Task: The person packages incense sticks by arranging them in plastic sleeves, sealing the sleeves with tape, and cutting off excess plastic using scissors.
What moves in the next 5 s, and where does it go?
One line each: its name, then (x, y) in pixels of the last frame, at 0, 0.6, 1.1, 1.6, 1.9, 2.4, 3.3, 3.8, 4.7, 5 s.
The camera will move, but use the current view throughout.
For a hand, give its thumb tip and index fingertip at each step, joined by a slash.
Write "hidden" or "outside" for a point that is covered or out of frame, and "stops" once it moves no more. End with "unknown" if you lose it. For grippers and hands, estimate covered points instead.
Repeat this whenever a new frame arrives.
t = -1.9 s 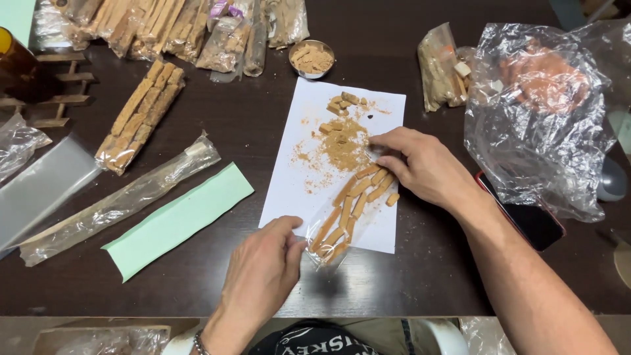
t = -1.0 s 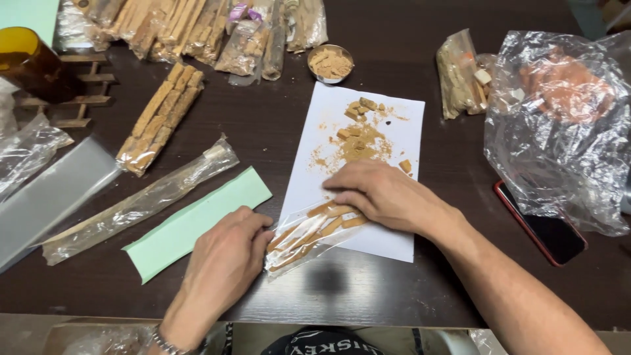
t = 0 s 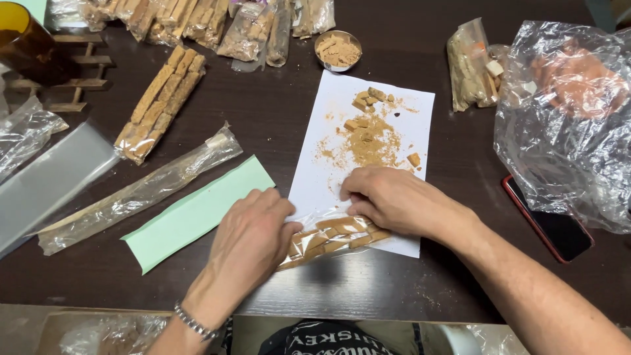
clear plastic sleeve of short incense sticks: (327, 240) (329, 242) (340, 248) (337, 253) (333, 255) (320, 260) (340, 250) stops
left hand: (297, 228)/(289, 220) (311, 224)/(304, 234) (323, 232)/(311, 238) (286, 240)/(281, 245) (274, 245)/(274, 244) (249, 268)/(247, 245) (268, 295)/(264, 268) (269, 297)/(275, 291) (267, 300)/(279, 298) (268, 301)/(287, 290)
right hand: (347, 208)/(352, 204) (349, 217)/(366, 220) (371, 228)/(381, 226) (402, 224)/(401, 224) (397, 263)/(384, 232) (338, 309)/(340, 231) outside/(274, 282) outside/(277, 270) outside/(295, 314) (275, 353)/(288, 302)

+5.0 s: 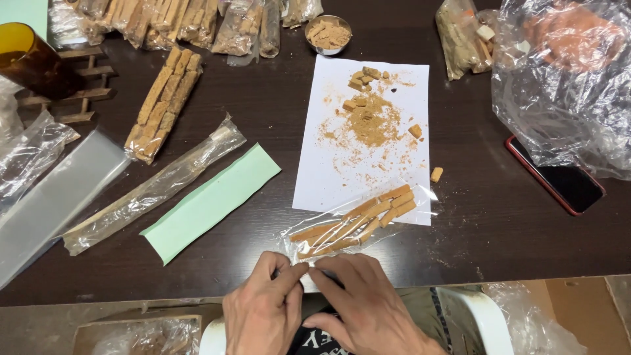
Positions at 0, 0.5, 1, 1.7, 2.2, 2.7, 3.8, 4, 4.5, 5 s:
clear plastic sleeve of short incense sticks: (353, 224) (347, 222) (341, 219) (335, 215) (333, 211) (338, 209) (342, 204) stops
left hand: (291, 278)/(307, 266) (292, 277)/(309, 254) (292, 279)/(309, 253) (281, 285)/(286, 267) (282, 289)/(286, 261) (288, 286)/(286, 264) (337, 256)/(348, 234) (337, 258)/(344, 231) (345, 251)/(351, 230) (340, 251)/(352, 228)
right hand: (303, 322)/(310, 275) (339, 291)/(356, 247) (358, 253)/(374, 213) (295, 339)/(294, 263) (269, 336)/(275, 241) (329, 286)/(319, 231) (396, 204)/(380, 203) (397, 207)/(381, 201) (399, 209)/(377, 207) (398, 214)/(378, 207)

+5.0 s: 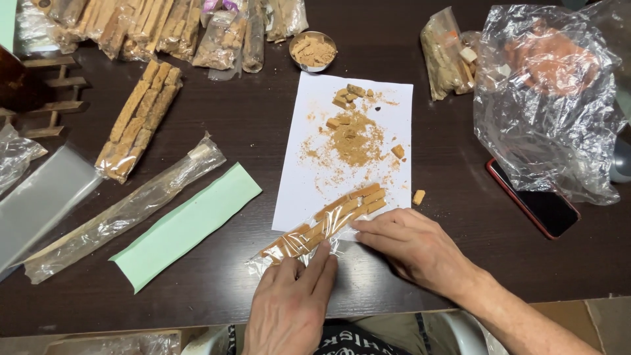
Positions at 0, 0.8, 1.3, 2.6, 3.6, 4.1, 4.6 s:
left hand: (318, 278)/(330, 255) (321, 279)/(332, 253) (294, 318)/(300, 300) (285, 306)/(278, 287) (266, 279)/(269, 267) (263, 277)/(270, 269) (267, 277)/(267, 260)
right hand: (377, 240)/(357, 234) (366, 235)/(363, 229) (368, 255)/(357, 232) (333, 263)/(333, 259) (335, 259)/(322, 250) (336, 255)/(323, 248) (330, 257)/(323, 248)

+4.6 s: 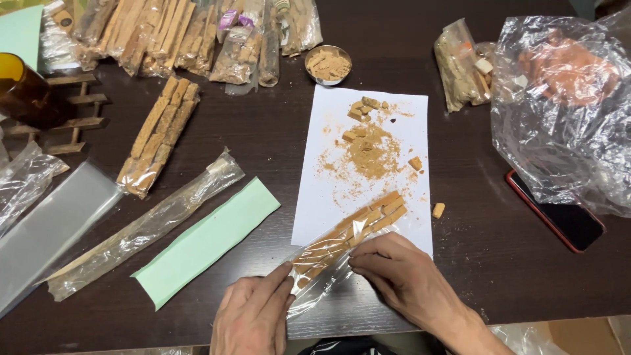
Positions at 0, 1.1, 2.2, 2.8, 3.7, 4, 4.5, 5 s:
clear plastic sleeve of short incense sticks: (343, 240) (346, 238) (351, 238) (352, 240) (303, 273) stops
left hand: (291, 293)/(291, 276) (284, 299)/(296, 281) (325, 319)/(315, 303) (325, 302)/(329, 288) (287, 339)/(297, 325) outside/(369, 307) outside/(209, 297) (379, 351)/(330, 262)
right hand: (356, 273)/(348, 264) (356, 270)/(361, 260) (426, 250)/(424, 228) (387, 265)/(384, 248) (398, 345)/(373, 297) (403, 351)/(366, 295) stops

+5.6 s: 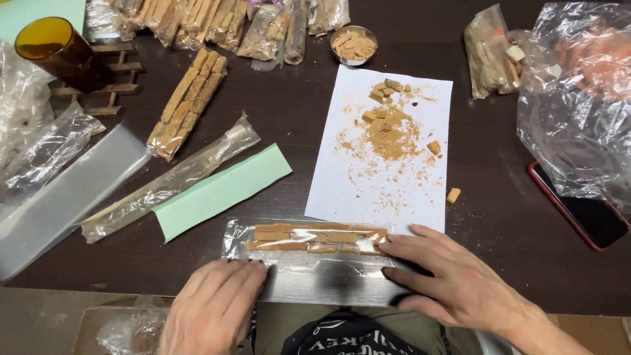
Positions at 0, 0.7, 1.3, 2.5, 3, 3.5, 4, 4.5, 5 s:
left hand: (247, 292)/(261, 268) (250, 265)/(256, 252) (267, 260)/(260, 254) (316, 352)/outside outside/(253, 330) (141, 312)/(158, 301) (191, 340)/outside (306, 280)/(312, 253) (304, 256)/(294, 221)
right hand: (400, 310)/(385, 271) (363, 278)/(358, 263) (377, 258)/(374, 257) (405, 316)/(418, 345) outside/(161, 334) unknown

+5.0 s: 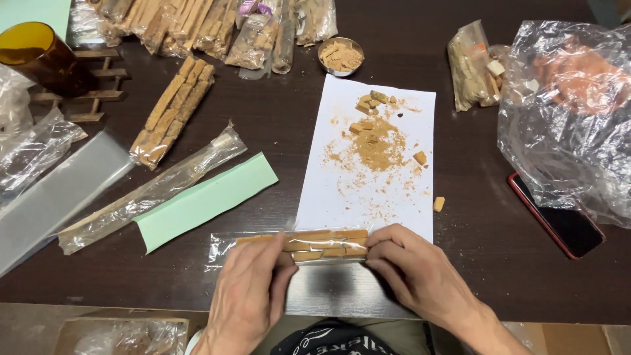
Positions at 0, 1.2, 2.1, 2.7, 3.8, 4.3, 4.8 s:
small piece of clear tape: hidden (279, 198) (304, 225) (348, 231) (360, 231) (346, 232) hidden
left hand: (292, 266)/(282, 231) (284, 250)/(273, 207) (299, 256)/(306, 217) (348, 233)/(341, 253) (360, 225)/(343, 250) (341, 223)/(304, 231) (338, 261)/(365, 230)
right hand: (371, 262)/(372, 262) (333, 329)/(342, 259) (330, 310)/(337, 244) (332, 321)/(336, 258) (336, 326)/(336, 259) (337, 325)/(337, 260) (341, 324)/(337, 260)

